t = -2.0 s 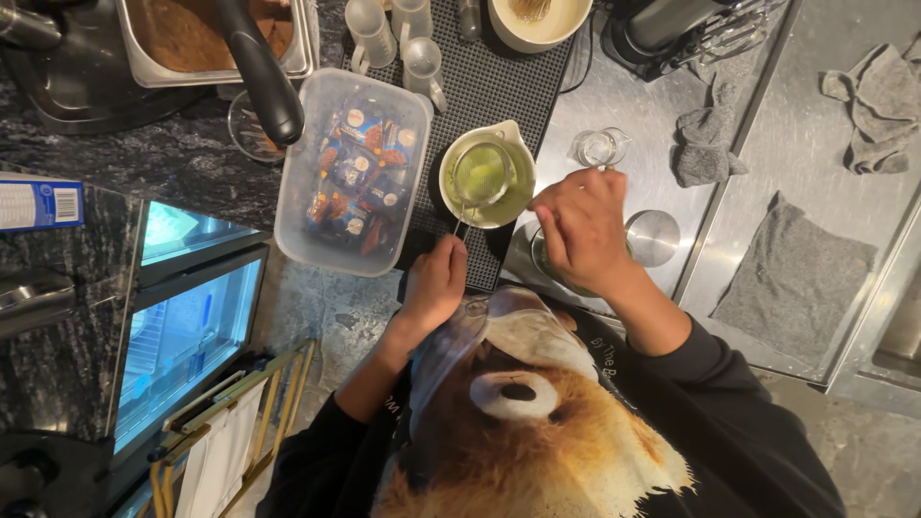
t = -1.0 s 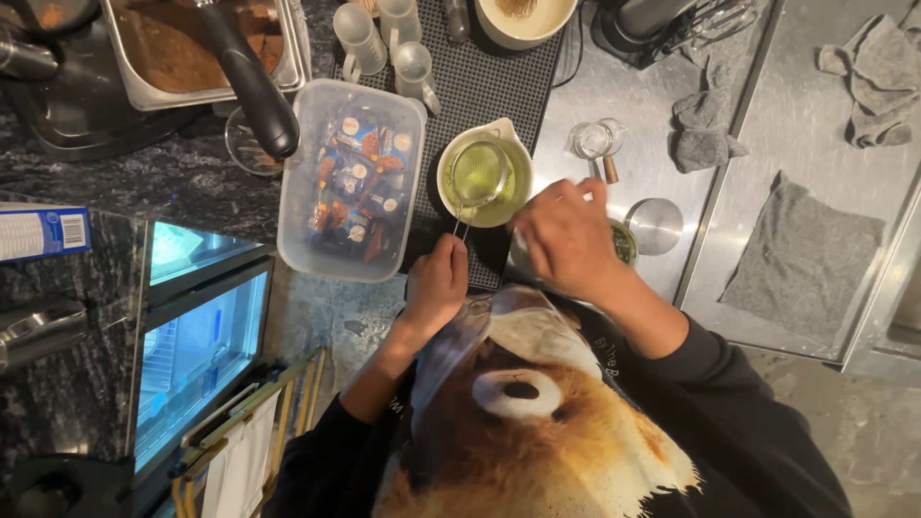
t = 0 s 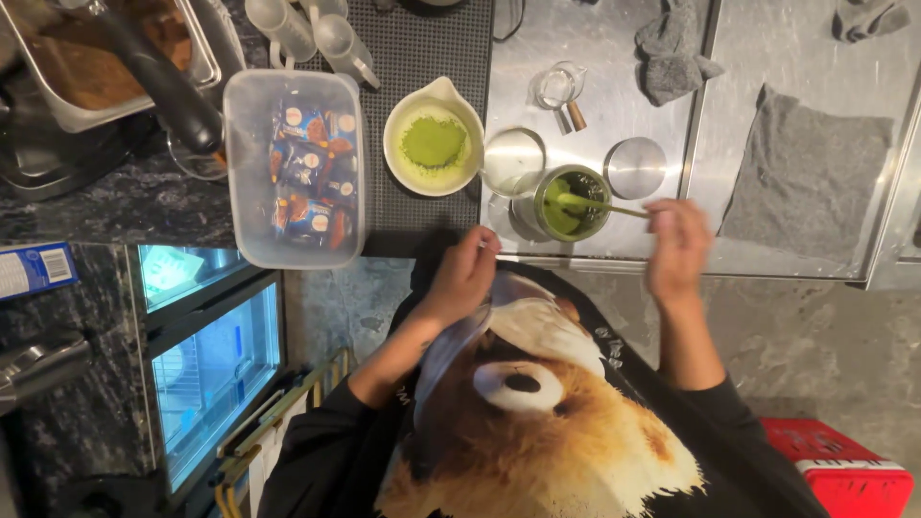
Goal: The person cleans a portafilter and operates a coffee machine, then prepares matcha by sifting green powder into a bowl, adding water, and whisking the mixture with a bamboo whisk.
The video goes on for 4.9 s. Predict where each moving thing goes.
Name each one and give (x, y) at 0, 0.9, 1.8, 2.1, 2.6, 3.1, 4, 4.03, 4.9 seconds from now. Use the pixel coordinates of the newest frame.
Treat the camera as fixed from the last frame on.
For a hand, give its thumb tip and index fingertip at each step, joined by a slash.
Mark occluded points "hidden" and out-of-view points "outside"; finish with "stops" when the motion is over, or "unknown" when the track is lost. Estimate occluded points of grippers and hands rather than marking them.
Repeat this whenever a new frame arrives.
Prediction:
small metal sieve with wire handle: (514, 163) (582, 200) (572, 204) stops
long thin matcha spoon: (602, 206) (620, 212) stops
small glass pitcher with wooden handle: (558, 86) (557, 91) (484, 79) (462, 92) (434, 101) (431, 80) (413, 94) (414, 92) (405, 116)
left hand: (493, 247)/(497, 248) (561, 274)/(557, 265) (521, 276)/(507, 258) (496, 272)/(484, 258) (490, 275)/(479, 263) stops
right hand: (665, 208)/(645, 210) (572, 119)/(564, 129) (532, 113)/(526, 112) (516, 120)/(510, 117) (495, 125)/(489, 124) (495, 106)/(489, 105) (482, 119)/(480, 108) (486, 117)/(484, 107) (492, 134)/(488, 123)

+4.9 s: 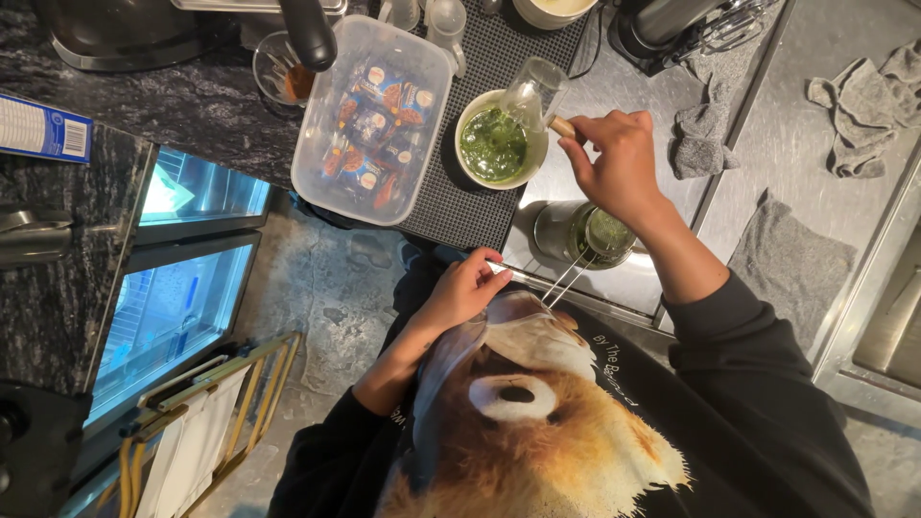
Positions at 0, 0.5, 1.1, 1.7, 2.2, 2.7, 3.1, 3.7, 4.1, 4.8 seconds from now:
small glass pitcher with wooden handle: (532, 91) (544, 91) (603, 139) (611, 129) stops
bamboo matcha whisk: hidden hidden outside outside outside (514, 132) (502, 147) (498, 131) (498, 145) (506, 124)
left hand: (507, 277)/(499, 264) (498, 258)/(492, 253) (500, 228)/(450, 180) (501, 230)/(442, 171) (502, 222)/(437, 170) (528, 191)/(454, 124) stops
right hand: (566, 145)/(567, 133) (579, 136)/(582, 123) (620, 158)/(620, 161) unknown

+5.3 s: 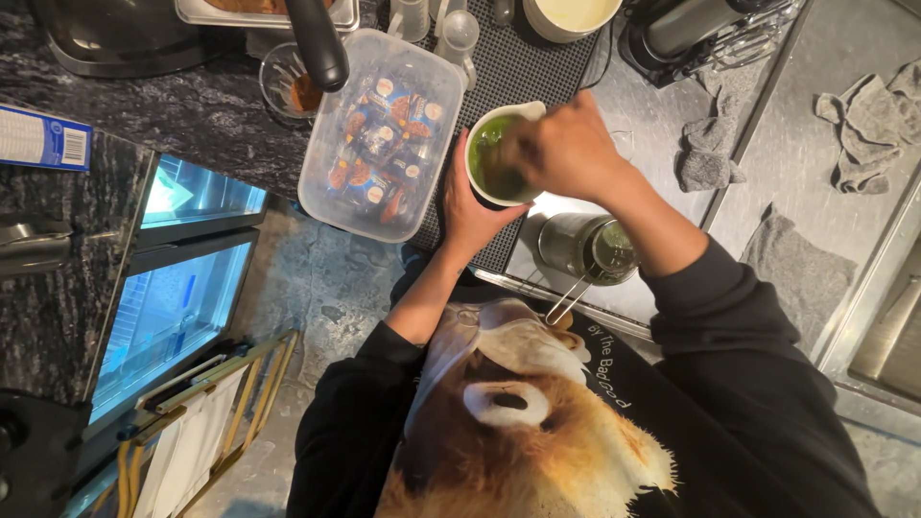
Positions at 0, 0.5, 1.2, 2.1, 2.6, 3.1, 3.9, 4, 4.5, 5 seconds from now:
bamboo matcha whisk: (509, 154) (508, 173) (507, 167) (517, 170) (526, 162) (516, 151) (526, 166) (524, 156) (514, 141) (519, 154)
right hand: (509, 153)/(509, 142) (515, 160)/(513, 164) (515, 171)/(503, 153) (519, 160)/(523, 173) (538, 160)/(530, 171) (525, 166)/(511, 168) (534, 142)/(542, 160) (535, 167)/(528, 167) (523, 164)/(513, 150) (529, 147)/(521, 142)

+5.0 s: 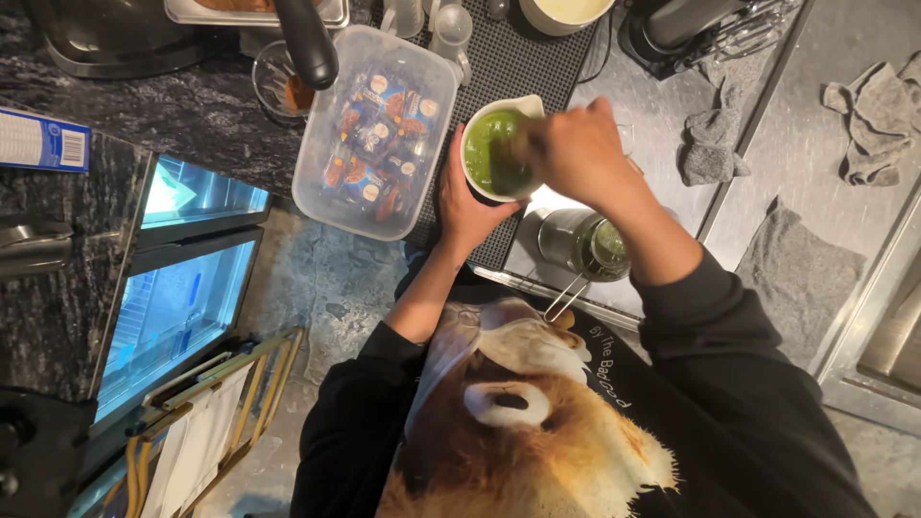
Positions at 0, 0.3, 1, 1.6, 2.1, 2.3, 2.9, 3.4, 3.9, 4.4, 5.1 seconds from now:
bamboo matcha whisk: (517, 152) (502, 168) (528, 145) (508, 152) (515, 135) (521, 132) (509, 166) (515, 134) (520, 141) (527, 165) (509, 136)
right hand: (527, 145)/(519, 140) (511, 164)/(500, 162) (538, 150)/(534, 170) (512, 172)/(502, 151) (515, 151)/(512, 137) (536, 152)/(524, 153) (518, 169)/(508, 151) (519, 156)/(514, 132) (518, 163)/(516, 144) (529, 167)/(533, 159) (506, 163)/(511, 151)

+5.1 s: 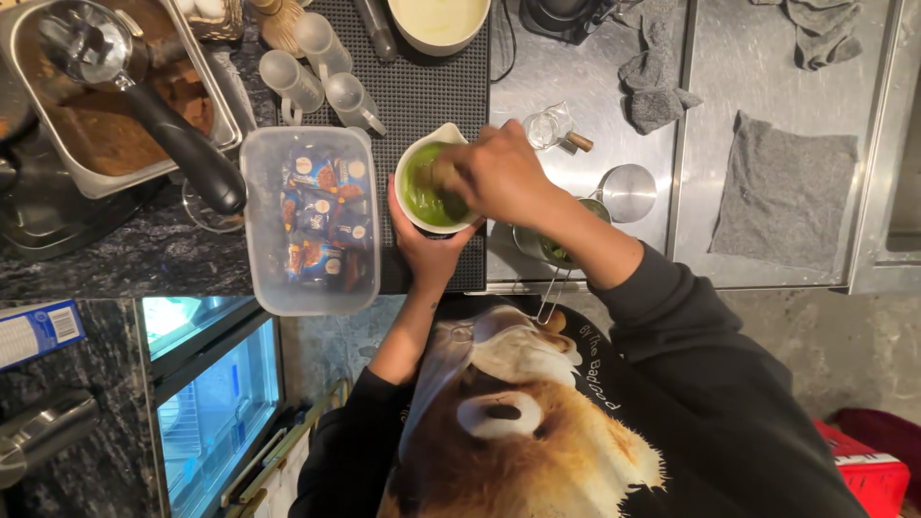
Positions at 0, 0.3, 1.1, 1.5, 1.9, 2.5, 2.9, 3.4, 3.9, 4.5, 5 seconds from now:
bamboo matcha whisk: (440, 174) (450, 202) (461, 165) (453, 183) (456, 194) (454, 173) (452, 158) (448, 186) (439, 192) (460, 193) (455, 162)
right hand: (447, 200)/(448, 187) (450, 202)/(444, 183) (457, 192)/(465, 183) (454, 196)/(451, 170) (441, 203)/(454, 188) (446, 196)/(455, 184) (441, 189)/(456, 186) (433, 202)/(438, 182) (441, 196)/(444, 182) (457, 188)/(476, 193) (444, 187)/(458, 187)

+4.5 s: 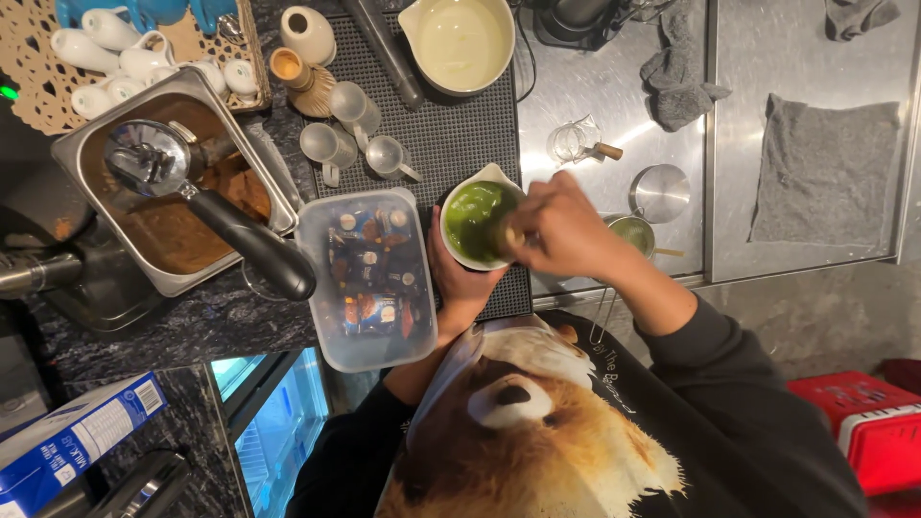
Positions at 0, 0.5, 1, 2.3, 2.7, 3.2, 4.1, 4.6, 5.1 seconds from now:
bamboo matcha whisk: (507, 235) (500, 207) (498, 221) (502, 224) (505, 225) (494, 213) (498, 224) (492, 239) (509, 224)
right hand: (504, 231)/(522, 231) (492, 233)/(505, 231) (490, 220)/(501, 218) (498, 242)/(502, 220) (501, 244)/(512, 227) (491, 230)/(494, 204) (491, 252)/(495, 229) (487, 239)/(501, 225) (499, 244)/(510, 237)

